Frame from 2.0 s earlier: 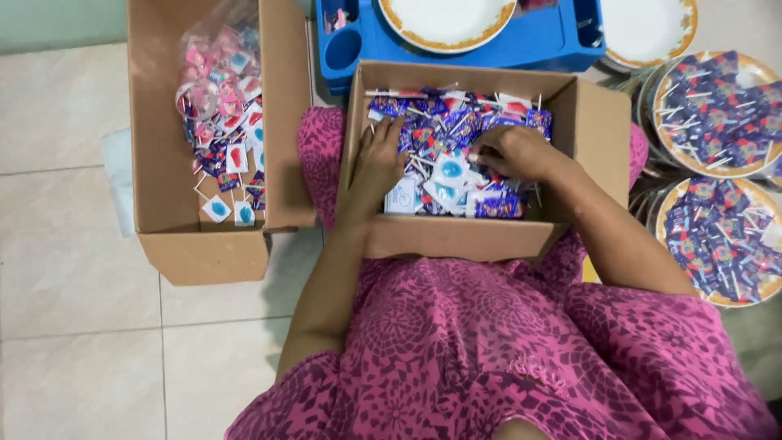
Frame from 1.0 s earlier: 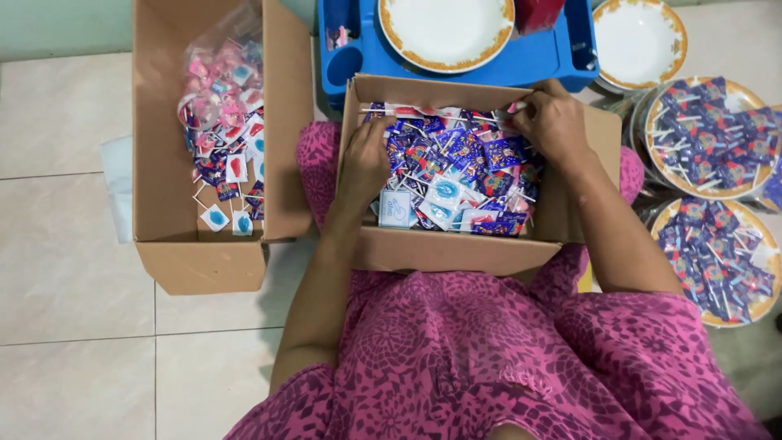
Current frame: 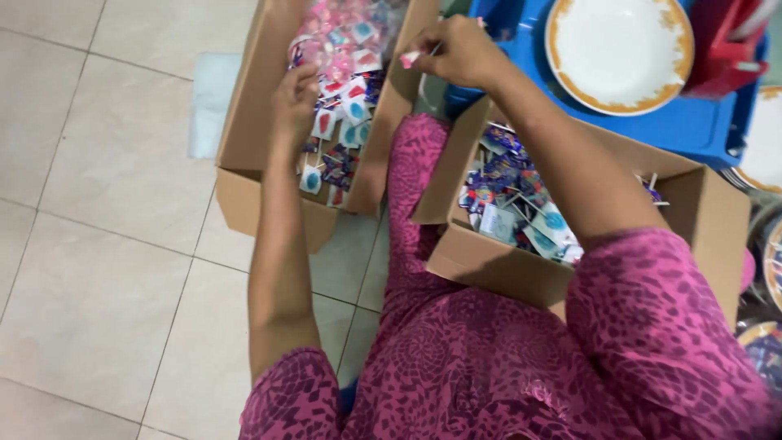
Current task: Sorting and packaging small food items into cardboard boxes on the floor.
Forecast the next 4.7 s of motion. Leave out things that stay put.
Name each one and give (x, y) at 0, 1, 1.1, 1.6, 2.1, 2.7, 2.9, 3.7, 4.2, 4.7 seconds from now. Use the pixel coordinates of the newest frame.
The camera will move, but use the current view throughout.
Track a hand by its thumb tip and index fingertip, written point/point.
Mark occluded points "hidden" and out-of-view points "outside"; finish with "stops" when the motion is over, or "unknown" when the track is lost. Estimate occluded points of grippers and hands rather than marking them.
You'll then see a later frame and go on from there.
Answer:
handful of wrapped lollipops: hidden (340, 136) (340, 136) (338, 130) (334, 159) (338, 168) (337, 162) (304, 84) (318, 69) (557, 138)
left hand: (313, 84)/(315, 67) (313, 117)/(309, 94) (318, 116)/(311, 97) (316, 125)/(316, 106) (315, 178)/(285, 155) (335, 165)/(318, 156) (334, 148)/(310, 131) (317, 106)/(302, 73) (323, 79)/(297, 26) (546, 150)/(530, 87)
right hand: (412, 62)/(411, 55) (359, 102)/(350, 83) (352, 97)/(345, 67) (359, 112)/(344, 92) (360, 136)/(364, 131) (340, 167)/(342, 146) (338, 164)/(337, 133) (325, 125)/(302, 81) (330, 101)/(309, 44) (550, 172)/(569, 96)

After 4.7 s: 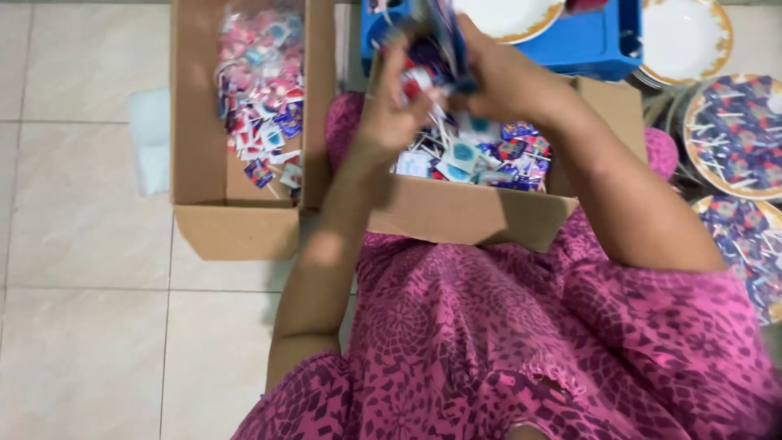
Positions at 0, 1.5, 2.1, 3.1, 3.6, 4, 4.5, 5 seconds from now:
cardboard box full of lollipops: (495, 159) (488, 154) (484, 151) (480, 175) (480, 176) (480, 187) (486, 157) (491, 149)
left hand: (439, 86)/(407, 33) (371, 125)/(362, 96) (377, 134)/(367, 100) (383, 164)/(376, 131) (383, 169)/(379, 141) (380, 175)/(378, 146) (393, 114)/(391, 102) (390, 109)/(370, 84)
right hand: (441, 102)/(431, 26) (604, 92)/(604, 58) (604, 72)/(600, 59) (576, 137)/(574, 139) (573, 135)/(585, 100) (567, 135)/(564, 119) (573, 101)/(563, 75) (587, 89)/(576, 70)

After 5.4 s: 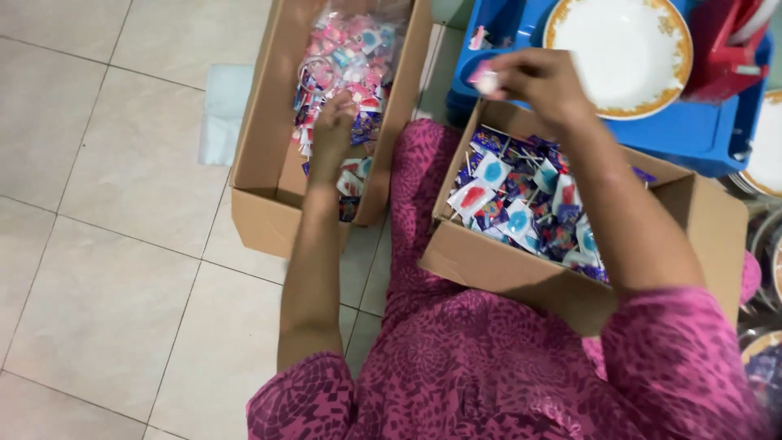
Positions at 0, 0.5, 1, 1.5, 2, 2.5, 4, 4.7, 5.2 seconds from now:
clear plastic bag of pink candies: (354, 46) (354, 46) (349, 34) (351, 38) (349, 41) (347, 30) (330, 58) (318, 73) (325, 81)
stack of flat plastic bags: (225, 115) (225, 115) (225, 115) (225, 115) (225, 115) (225, 115) (225, 115) (227, 105) (172, 73)
left hand: (351, 110)/(353, 94) (277, 101)/(272, 89) (303, 103)/(298, 95) (300, 98)/(297, 90) (297, 95)/(296, 85) (314, 86)/(308, 76) (198, 129)/(182, 125) (238, 139)/(186, 126) (164, 120)/(145, 101)
right hand: (496, 73)/(488, 66) (395, 18)/(393, 12) (390, 18)/outside (397, 16)/(399, 12) (387, 25)/(371, 2) outside (302, 7)/(304, 6) (272, 37)/(267, 32) (264, 43)/(265, 42)

